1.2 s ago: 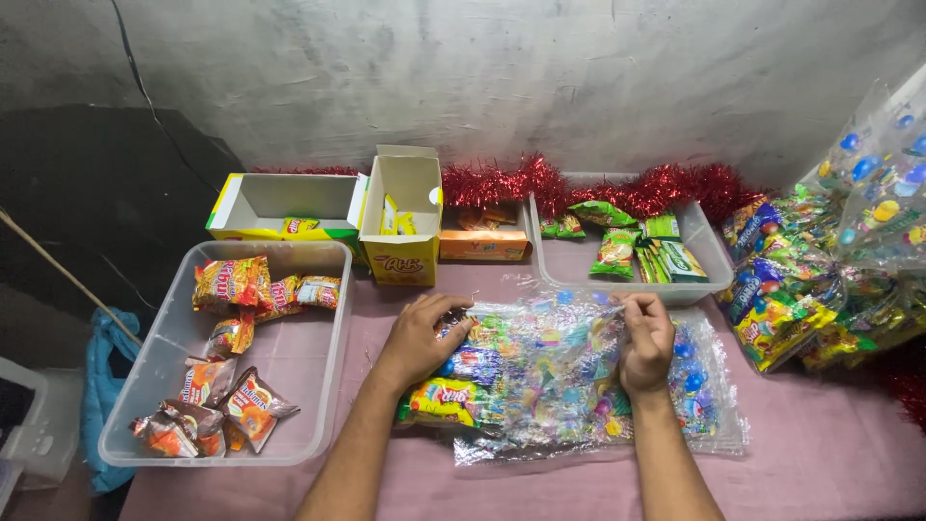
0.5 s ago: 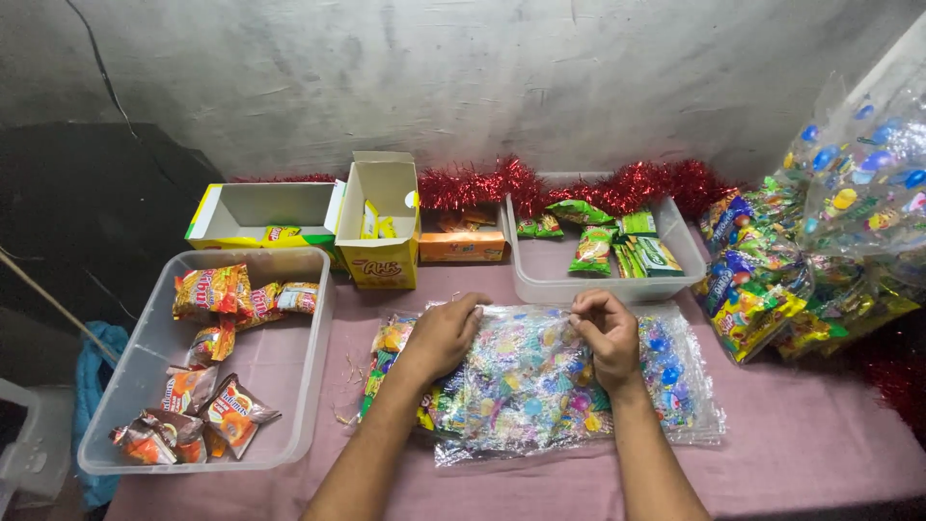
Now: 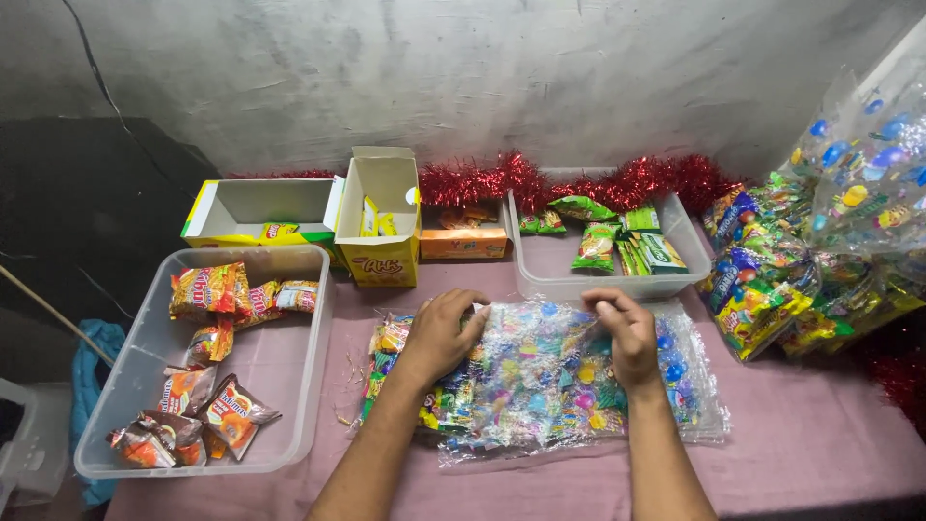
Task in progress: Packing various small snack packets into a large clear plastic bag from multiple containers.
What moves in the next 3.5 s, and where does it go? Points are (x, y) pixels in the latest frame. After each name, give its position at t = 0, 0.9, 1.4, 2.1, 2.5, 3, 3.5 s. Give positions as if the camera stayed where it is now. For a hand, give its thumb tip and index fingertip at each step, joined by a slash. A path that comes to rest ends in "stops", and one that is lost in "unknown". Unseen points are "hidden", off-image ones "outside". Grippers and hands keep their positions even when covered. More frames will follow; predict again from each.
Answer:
clear plastic bag with balloon print: (532, 373) (536, 370) (540, 375) (543, 370) (553, 368) stops
left hand: (486, 313)/(488, 302) (486, 316)/(489, 308) (482, 311)/(486, 305) (478, 308)/(480, 301) (475, 306)/(477, 298) (472, 301)/(477, 295) (465, 297)/(469, 293)
right hand: (599, 306)/(582, 296) (601, 311)/(592, 312) (608, 312)/(610, 312) (619, 302)/(621, 302) (601, 311)/(604, 271) (609, 330)/(610, 334) (650, 302)/(624, 302)

